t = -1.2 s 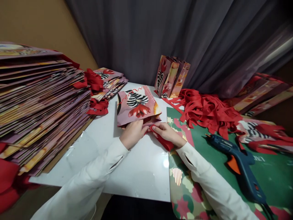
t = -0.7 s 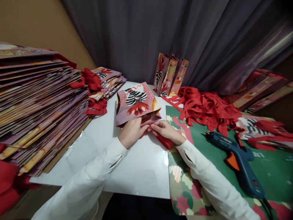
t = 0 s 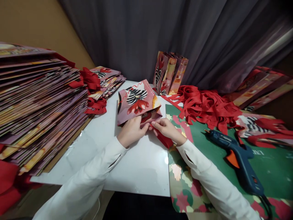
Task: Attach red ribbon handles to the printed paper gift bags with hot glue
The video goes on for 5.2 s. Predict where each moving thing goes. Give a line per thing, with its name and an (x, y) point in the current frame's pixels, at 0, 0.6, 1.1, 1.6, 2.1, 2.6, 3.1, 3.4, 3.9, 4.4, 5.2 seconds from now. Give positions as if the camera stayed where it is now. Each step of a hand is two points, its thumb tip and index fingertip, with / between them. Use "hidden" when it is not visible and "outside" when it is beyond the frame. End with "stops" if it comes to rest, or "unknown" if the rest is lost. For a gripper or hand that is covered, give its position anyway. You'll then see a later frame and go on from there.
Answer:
pink zebra-print paper gift bag: (137, 101) (138, 101) (138, 100) (138, 100) (138, 100) (139, 101) (140, 100) (139, 100) (140, 101) (143, 102) (154, 102)
left hand: (146, 123)/(142, 124) (149, 124)/(141, 124) (146, 122)/(141, 124) (147, 123)/(142, 123) (149, 121)/(142, 122) (149, 123)/(143, 122) (147, 124)/(144, 124) (147, 124)/(143, 123) (147, 124)/(144, 125) (150, 123)/(150, 117) (147, 120)/(149, 112)
right hand: (149, 122)/(152, 132) (151, 121)/(155, 133) (151, 123)/(151, 132) (152, 121)/(152, 128) (152, 121)/(153, 125) (152, 121)/(153, 125) (153, 123)/(153, 124) (153, 121)/(153, 124) (152, 122)/(153, 125) (157, 118)/(157, 124) (172, 111)/(184, 99)

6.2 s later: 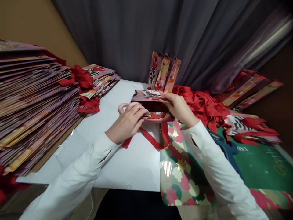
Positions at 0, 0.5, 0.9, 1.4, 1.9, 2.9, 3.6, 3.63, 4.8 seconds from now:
pink zebra-print paper gift bag: (151, 104) (147, 104) (141, 100) (139, 99) (135, 96) (138, 98) (140, 98) stops
red ribbon handle: (158, 146) (157, 129) (157, 135) (153, 142) (152, 148) (153, 145) (150, 149) stops
left hand: (142, 118)/(149, 113) (141, 121)/(141, 119) (138, 117)/(137, 115) (136, 116)/(135, 114) (135, 115)/(132, 115) (137, 119)/(134, 120) (135, 121)/(136, 121) (135, 121)/(136, 121) (138, 123)/(140, 118)
right hand: (164, 102)/(158, 101) (143, 134)/(140, 132) (135, 135)/(132, 130) (131, 163)/(130, 162) (141, 190)/(130, 191) (136, 123)/(140, 127) (142, 122)/(142, 125) (141, 122)/(142, 125) (140, 123)/(145, 123)

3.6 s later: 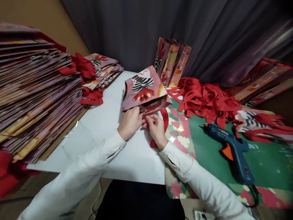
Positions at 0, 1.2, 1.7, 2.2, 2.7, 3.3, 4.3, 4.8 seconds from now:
pink zebra-print paper gift bag: (144, 90) (146, 90) (149, 92) (150, 92) (157, 97) stops
red ribbon handle: (155, 143) (156, 144) (157, 142) (159, 145) (163, 155) (161, 154) (161, 154) (156, 151)
left hand: (140, 114)/(140, 114) (142, 116)/(144, 111) (143, 115)/(144, 115) (145, 116)/(145, 115) (148, 120)/(151, 119) (151, 122)/(156, 120) (143, 132)/(158, 128) (142, 133)/(158, 127)
right hand: (146, 115)/(146, 118) (145, 116)/(149, 116) (149, 119)/(151, 118) (167, 115)/(168, 121) (171, 120)/(172, 127) (172, 106)/(166, 101) (171, 101)/(168, 100) (159, 139)/(156, 133)

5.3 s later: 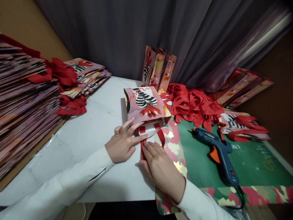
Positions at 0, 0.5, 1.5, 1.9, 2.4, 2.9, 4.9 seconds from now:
red ribbon handle: (143, 156) (149, 170) (151, 171) stops
blue hot glue gun: (218, 147) (218, 147) (223, 146) (215, 151) (168, 130) (163, 127) hidden
right hand: (139, 162)/(141, 149) (157, 149)/(157, 137) (215, 159)/(222, 161) (200, 165)/(205, 165) (174, 145)/(170, 141) (168, 140)/(165, 138) unknown

